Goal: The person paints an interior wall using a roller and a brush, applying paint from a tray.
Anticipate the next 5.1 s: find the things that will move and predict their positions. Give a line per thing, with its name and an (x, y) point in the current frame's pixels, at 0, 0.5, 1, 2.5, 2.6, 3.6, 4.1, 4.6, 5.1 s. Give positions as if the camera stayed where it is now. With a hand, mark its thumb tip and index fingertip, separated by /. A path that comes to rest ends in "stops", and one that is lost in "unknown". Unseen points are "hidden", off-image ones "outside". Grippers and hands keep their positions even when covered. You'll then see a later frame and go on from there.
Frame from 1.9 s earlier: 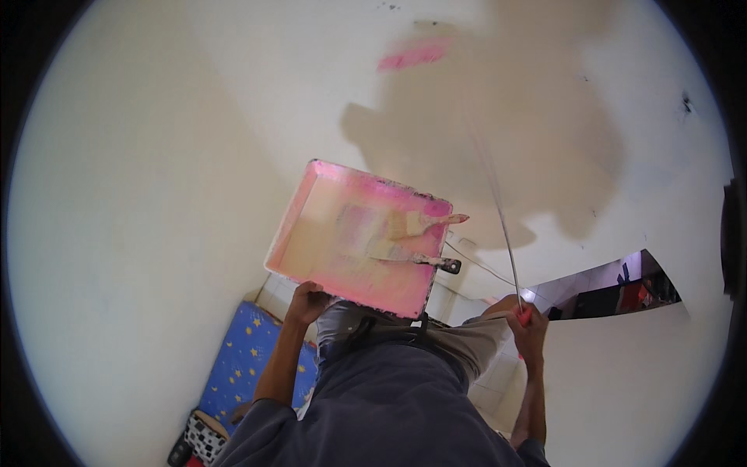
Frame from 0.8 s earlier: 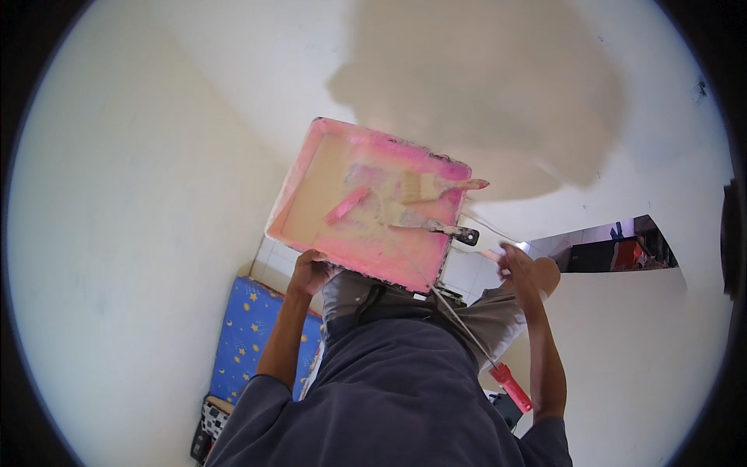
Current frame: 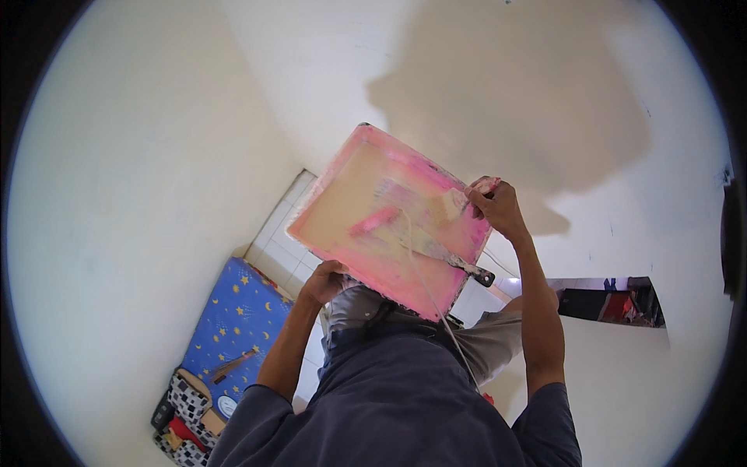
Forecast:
paintbrush with pink handle: (466, 197) (364, 155) (379, 153) outside outside hidden hidden outside outside
right hand: (470, 189)/(473, 196) (371, 158)/(371, 154) (385, 144)/(393, 150) (579, 6)/outside (582, 3)/outside unknown

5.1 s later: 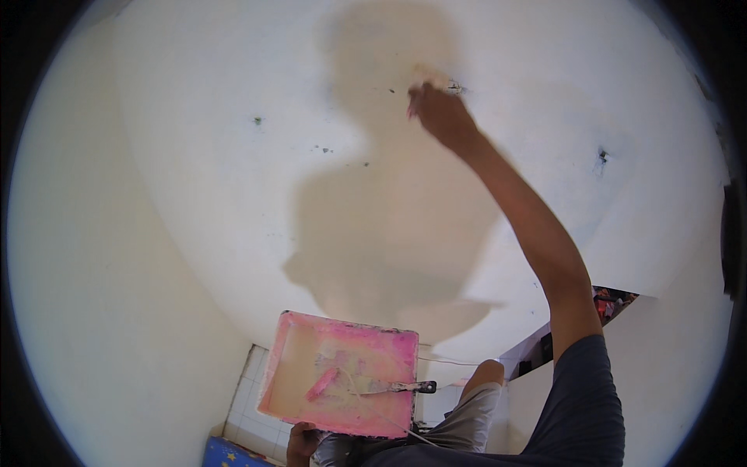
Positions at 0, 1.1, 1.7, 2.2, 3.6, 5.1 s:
paintbrush with pink handle: (419, 86) (437, 181) (322, 332) (306, 333) (371, 311) (480, 123)
right hand: (418, 105)/(417, 100) (436, 187)/(435, 180) (320, 317)/(330, 326) (301, 325)/(313, 329) (381, 305)/(383, 306) (483, 126)/(480, 121)

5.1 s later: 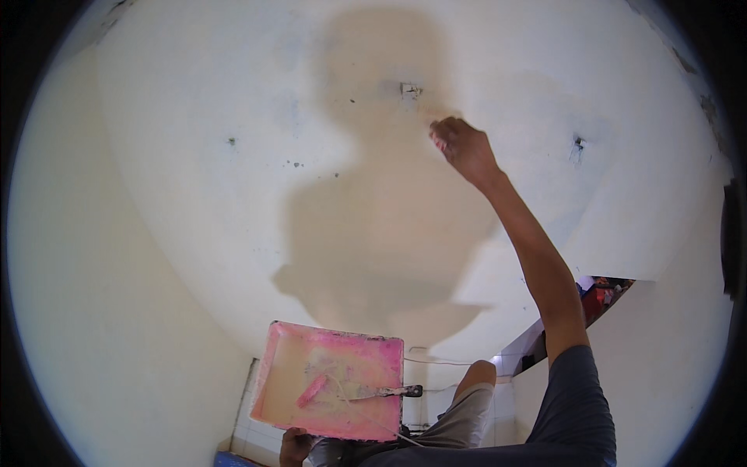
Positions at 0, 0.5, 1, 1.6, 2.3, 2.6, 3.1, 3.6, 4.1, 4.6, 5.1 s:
paintbrush with pink handle: (437, 127) (422, 127) (392, 117) (423, 54) (401, 52) (411, 47) (415, 52) (433, 55) (437, 46) (406, 168) (382, 56)
right hand: (440, 130)/(438, 126) (426, 138)/(422, 128) (401, 133)/(394, 124) (427, 50)/(431, 49) (394, 41)/(401, 32) (407, 38)/(410, 30) (412, 42)/(419, 34) (432, 40)/(443, 41) (436, 39)/(447, 40) (409, 166)/(412, 165) (381, 57)/(381, 55)

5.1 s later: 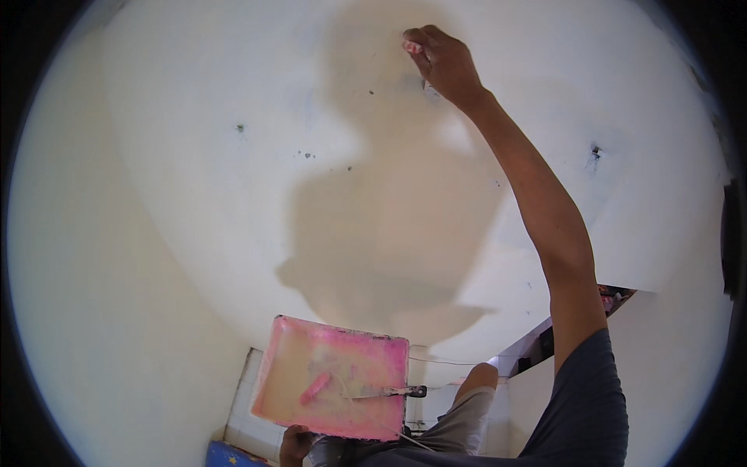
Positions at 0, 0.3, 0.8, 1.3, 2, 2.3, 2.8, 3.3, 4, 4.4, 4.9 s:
long paint roller with red handle: (391, 428) (392, 428) (393, 427) (393, 426) (397, 428) (400, 431) (402, 430) (400, 425) (396, 422) (407, 406) (388, 376)
paintbrush with pink handle: (411, 47) (390, 133) (405, 83) (408, 118) (346, 299) (386, 338) (395, 345) (384, 342) (383, 344) (389, 344) (387, 348)
right hand: (409, 47)/(410, 45) (388, 147)/(388, 145) (410, 92)/(406, 88) (407, 132)/(406, 127) (354, 280)/(358, 285) (401, 314)/(399, 323) (432, 336)/(439, 332) (476, 451)/(472, 438) (481, 462)/(485, 450) (506, 439)/(511, 426) (491, 385)/(495, 372)

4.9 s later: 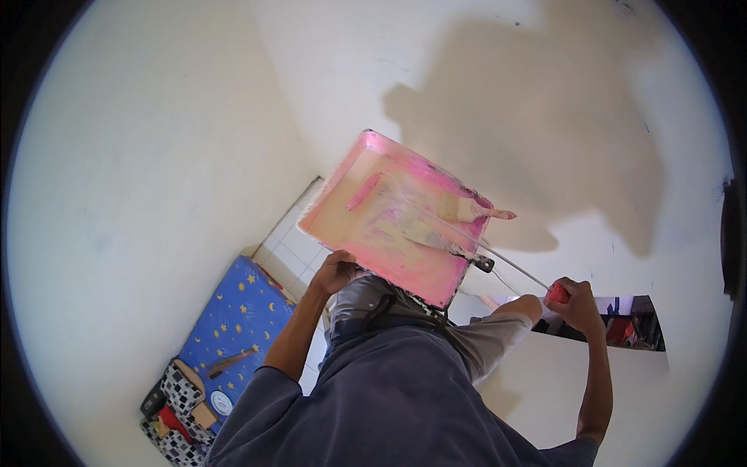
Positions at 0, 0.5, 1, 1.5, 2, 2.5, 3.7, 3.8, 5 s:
pink paint tray: (394, 219) (395, 218) (394, 220) (394, 219) (395, 220) (395, 219) (386, 223) (385, 223) (379, 231)
long paint roller with red handle: (463, 236) (460, 226) (497, 233) (494, 221) (519, 235) (517, 237) (544, 104) (549, 97) (499, 30)
paintbrush with pink handle: (473, 210) (473, 210) (473, 210) (472, 213) (472, 212) (473, 212) (454, 204) (453, 203) (459, 200)
putty knife with black handle: (453, 249) (452, 250) (453, 249) (452, 251) (453, 252) (453, 251) (438, 246) (438, 245) (419, 247)
left hand: (349, 256)/(360, 249) (351, 259)/(363, 250) (351, 258)/(363, 249) (351, 258)/(365, 248) (349, 260)/(363, 251) (350, 259)/(358, 252) (342, 274)/(356, 262) (341, 276)/(354, 264) (342, 285)/(355, 266)
right hand: (549, 303)/(557, 293) (555, 282)/(564, 273) (599, 299)/(605, 289) (596, 281)/(603, 268) (624, 297)/(630, 283) (601, 293)/(607, 275) (535, 232)/(529, 226) (535, 224)/(530, 217) (450, 111)/(454, 115)

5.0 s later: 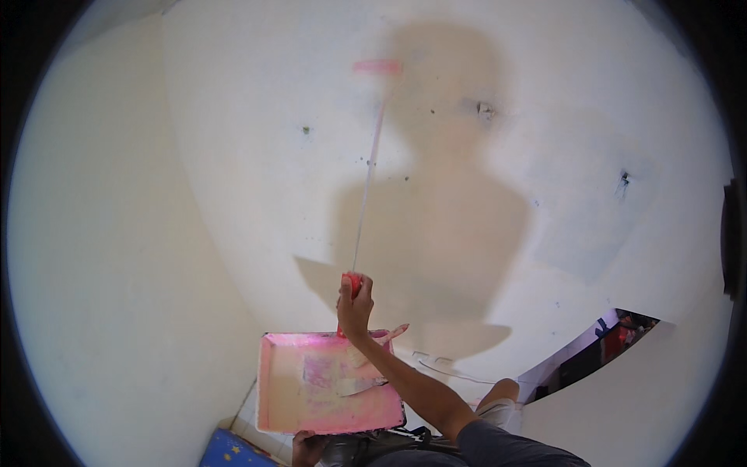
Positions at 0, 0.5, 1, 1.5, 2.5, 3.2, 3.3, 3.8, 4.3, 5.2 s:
long paint roller with red handle: (366, 193) (369, 195) (407, 139) (408, 127) (403, 41) (412, 88) (409, 123) (389, 245) (388, 238) (448, 296)
paintbrush with pink handle: (386, 339) (387, 338) (372, 346) (372, 346) (374, 344) (375, 343) (375, 343) (395, 329) (394, 331) (387, 349)
putty knife with black handle: (365, 386) (365, 385) (375, 381) (375, 381) (375, 378) (375, 379) (376, 379) (393, 375) (386, 378) (383, 389)
left hand: (309, 432)/(316, 416) (309, 431)/(317, 415) (307, 430)/(309, 429) (306, 429)/(310, 428) (309, 427)/(311, 425) (306, 427)/(310, 425) (306, 428)/(310, 426) (303, 429)/(307, 426) (305, 431)/(314, 415) (304, 432)/(312, 421)
right hand: (346, 278)/(352, 277) (347, 284)/(353, 283) (387, 216)/(387, 221) (391, 206)/(393, 207) (385, 99)/(391, 107) (392, 165)/(396, 170) (388, 207)/(390, 209) (367, 330)/(370, 331) (361, 320)/(367, 320) (470, 403)/(475, 398)

